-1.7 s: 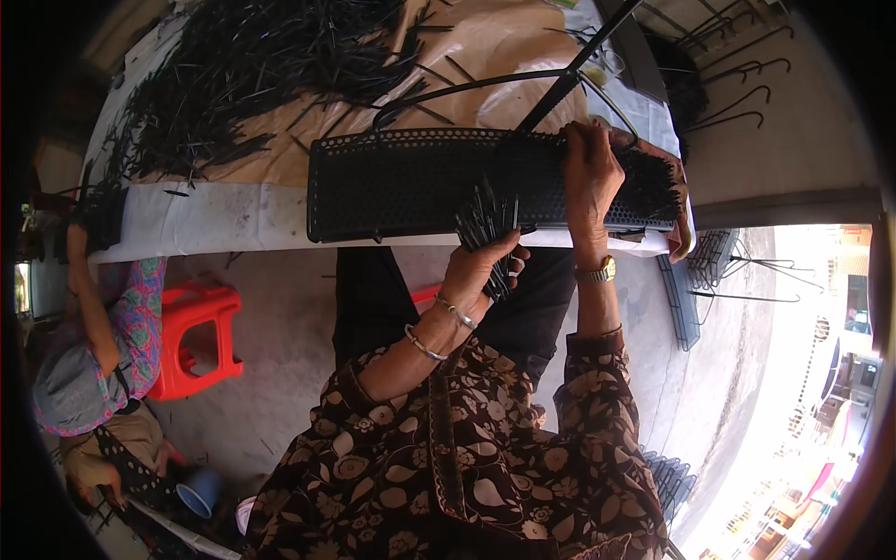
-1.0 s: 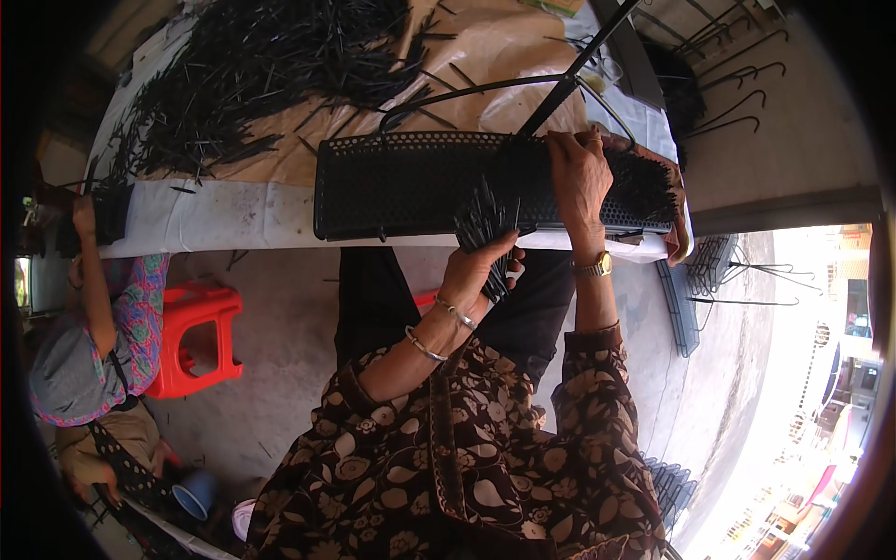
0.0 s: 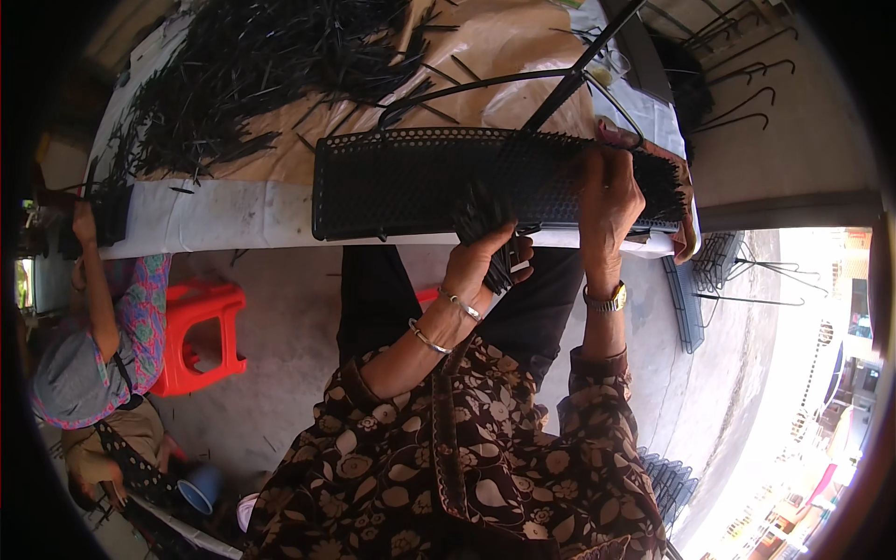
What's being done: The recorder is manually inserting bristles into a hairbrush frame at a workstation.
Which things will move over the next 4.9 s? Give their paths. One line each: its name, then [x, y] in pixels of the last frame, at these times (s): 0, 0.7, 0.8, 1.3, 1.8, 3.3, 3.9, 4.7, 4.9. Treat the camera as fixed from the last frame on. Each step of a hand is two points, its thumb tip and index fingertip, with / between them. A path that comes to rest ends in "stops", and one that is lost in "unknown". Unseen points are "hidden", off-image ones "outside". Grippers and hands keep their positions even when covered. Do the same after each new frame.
bundle of black plastic bristles: [486, 231] [491, 233] [487, 233] [492, 236] [494, 236] [507, 243] [499, 241] stops
left hand: [505, 223]/[516, 225] [516, 230]/[520, 235] [513, 229]/[517, 234] [516, 233]/[521, 238] [520, 233]/[523, 240] [532, 248]/[533, 260] [521, 236]/[525, 242] stops
right hand: [591, 154]/[592, 153] [552, 141]/[555, 131] [555, 157]/[556, 145] [590, 146]/[596, 152] [577, 135]/[587, 131] [576, 173]/[573, 175] [581, 139]/[580, 133] [592, 170]/[590, 166] [600, 140]/[605, 134]

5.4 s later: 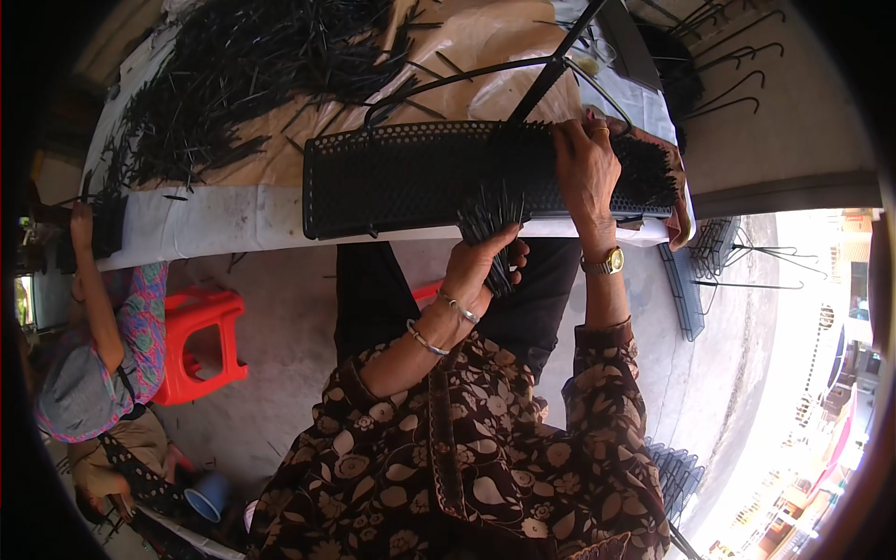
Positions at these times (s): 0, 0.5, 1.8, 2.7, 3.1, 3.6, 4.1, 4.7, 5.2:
right hand: [559, 131]/[564, 126] [540, 202]/[538, 201] [575, 131]/[580, 128] [583, 183]/[583, 183] [586, 148]/[589, 145] [538, 214]/[535, 207] [609, 153]/[612, 150] [539, 198]/[542, 191] [619, 163]/[621, 160]

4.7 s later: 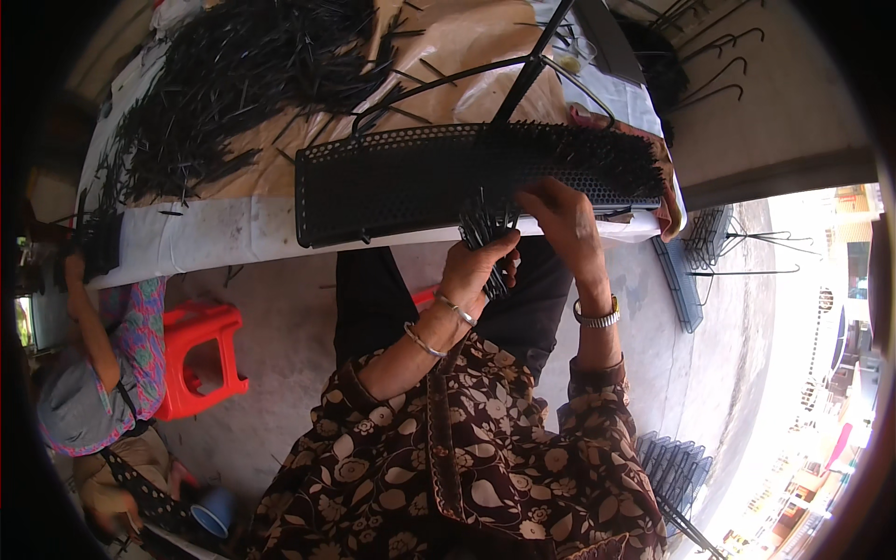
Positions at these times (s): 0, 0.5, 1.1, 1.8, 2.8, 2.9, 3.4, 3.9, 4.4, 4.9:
left hand: [514, 234]/[512, 242] [498, 220]/[510, 225] [503, 223]/[506, 229] [506, 228]/[510, 229] [503, 217]/[512, 228] [504, 219]/[512, 228] [518, 225]/[523, 233] [502, 220]/[508, 228] [505, 224]/[511, 232] [508, 225]/[510, 229]
right hand: [526, 196]/[529, 190] [603, 157]/[606, 154] [568, 160]/[572, 153] [524, 205]/[529, 205] [549, 132]/[555, 131] [551, 135]/[556, 128] [539, 193]/[537, 194] [587, 145]/[588, 143] [551, 143]/[554, 130] [546, 203]/[543, 202]

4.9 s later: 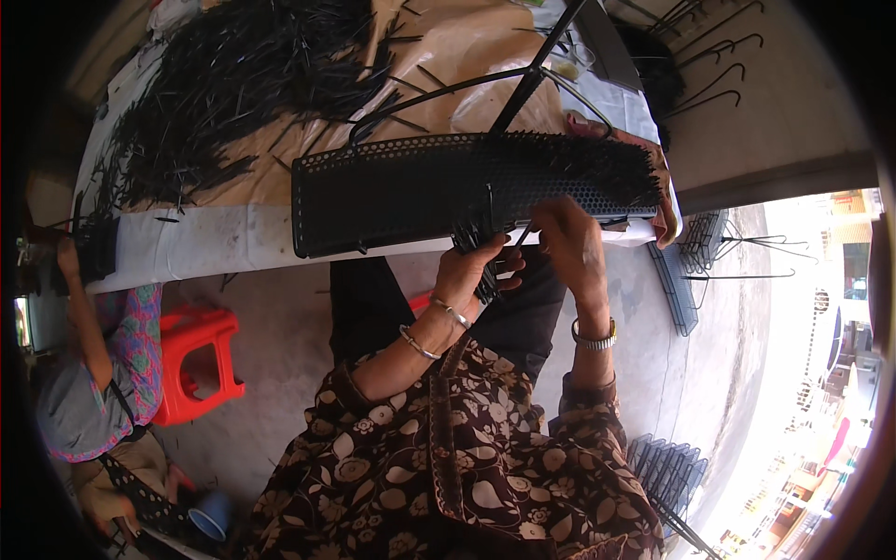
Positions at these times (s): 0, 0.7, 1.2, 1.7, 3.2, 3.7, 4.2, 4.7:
bundle of black plastic bristles: [477, 244] [482, 244] [488, 247] hidden [497, 253] [481, 247] stops
right hand: [542, 213]/[540, 212] [575, 156]/[577, 148] [556, 161]/[559, 147] [566, 167]/[565, 160] [564, 162]/[568, 153] [571, 174]/[572, 170] [540, 148]/[544, 141] [523, 212]/[521, 208]

